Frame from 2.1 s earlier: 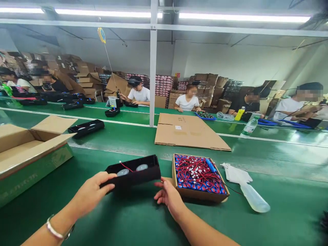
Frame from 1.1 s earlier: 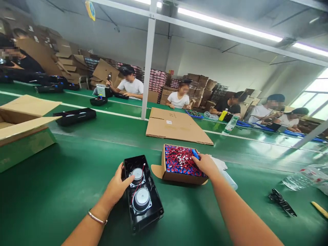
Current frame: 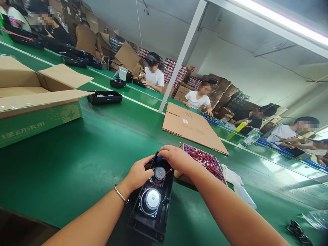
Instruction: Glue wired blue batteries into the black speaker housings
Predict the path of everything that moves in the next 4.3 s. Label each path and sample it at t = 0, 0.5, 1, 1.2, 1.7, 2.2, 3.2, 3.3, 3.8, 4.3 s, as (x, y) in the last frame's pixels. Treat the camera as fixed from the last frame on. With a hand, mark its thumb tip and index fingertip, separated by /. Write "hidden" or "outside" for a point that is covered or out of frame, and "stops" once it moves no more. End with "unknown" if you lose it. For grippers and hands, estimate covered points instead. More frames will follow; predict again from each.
black speaker housing: (153, 196) (153, 197) (152, 195) (151, 195) (147, 194) (151, 194) (157, 196) stops
translucent glue squeeze bottle: (245, 196) (245, 196) (245, 196) (245, 196) (243, 184) (240, 167) (160, 146) (159, 146) (157, 148) (161, 151)
right hand: (163, 158)/(158, 157) (162, 159)/(156, 156) (161, 159)/(156, 157) (160, 160)/(156, 157) (237, 183)/(249, 180) (238, 173)/(251, 165) (155, 151)/(159, 133) (154, 151)/(157, 133) (151, 153)/(155, 134) (155, 157)/(159, 138)

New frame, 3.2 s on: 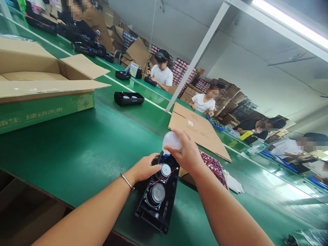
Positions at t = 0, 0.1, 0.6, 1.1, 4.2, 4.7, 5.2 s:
black speaker housing: (158, 191) (158, 191) (158, 192) (156, 191) hidden (199, 120) (199, 120)
black speaker housing: (129, 98) (129, 98) (129, 98) (129, 98) (129, 98) (129, 98) (143, 114)
wired blue battery: (166, 153) (166, 153) hidden hidden hidden (205, 118) (205, 118)
translucent glue squeeze bottle: (171, 143) (171, 143) (168, 144) (172, 148) (247, 204) stops
right hand: (166, 147)/(171, 130) (165, 147)/(170, 130) (162, 148)/(167, 131) (166, 153)/(171, 135) (260, 212)/(264, 214) unknown

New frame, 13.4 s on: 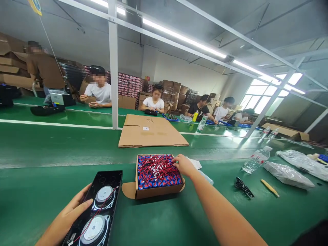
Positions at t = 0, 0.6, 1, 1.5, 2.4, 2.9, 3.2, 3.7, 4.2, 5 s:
black speaker housing: (97, 212) (103, 220) (102, 235) (101, 238) (102, 234) (101, 235) (102, 236) (103, 235) (102, 235) (105, 230)
wired blue battery: hidden (172, 149) (109, 198) (113, 195) (108, 182) (109, 184) (108, 184) (109, 185) (110, 185) (112, 182)
left hand: (92, 196)/(92, 185) (96, 203)/(101, 185) (98, 209)/(105, 187) (97, 211)/(106, 187) (95, 213)/(106, 187) (95, 213)/(106, 188) (95, 213)/(107, 187) (95, 212)/(107, 186) (94, 214)/(107, 186) (98, 206)/(105, 194)
right hand: (174, 164)/(172, 163) (176, 145)/(177, 147) (123, 180)/(122, 180) (115, 197)/(111, 194) (106, 179)/(110, 176) (107, 178)/(112, 177) (108, 179)/(111, 178) (108, 181)/(111, 180) (110, 181)/(111, 179) (180, 165)/(185, 158)

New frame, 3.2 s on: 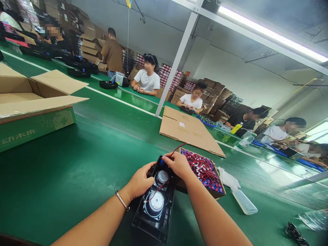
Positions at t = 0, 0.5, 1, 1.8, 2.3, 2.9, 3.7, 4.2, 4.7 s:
black speaker housing: (156, 198) (156, 198) (156, 198) (156, 195) (158, 198) (157, 199) (158, 197) (157, 197) (156, 191)
translucent glue squeeze bottle: (244, 202) (244, 202) (244, 202) (244, 202) (225, 186) (192, 159) (167, 153) (164, 153) (170, 155)
left hand: (153, 179)/(159, 163) (153, 179)/(159, 163) (153, 180)/(159, 163) (155, 175)/(155, 168) (158, 180)/(155, 174) (158, 180)/(155, 172) (156, 175)/(158, 175) (156, 175)/(158, 180) (153, 174)/(149, 182)
right hand: (163, 158)/(163, 158) (162, 159)/(161, 159) (162, 160)/(161, 159) (230, 175)/(236, 170) unknown

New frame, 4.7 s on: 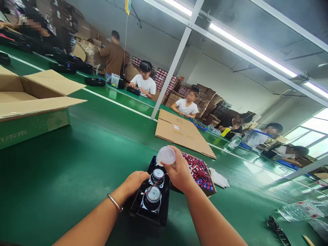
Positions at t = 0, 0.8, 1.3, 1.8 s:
translucent glue squeeze bottle: (166, 156) (174, 155) (174, 157) (229, 176)
right hand: (163, 161)/(168, 147) (172, 158)/(178, 148) (172, 160)/(178, 149) (232, 177)/(230, 172)

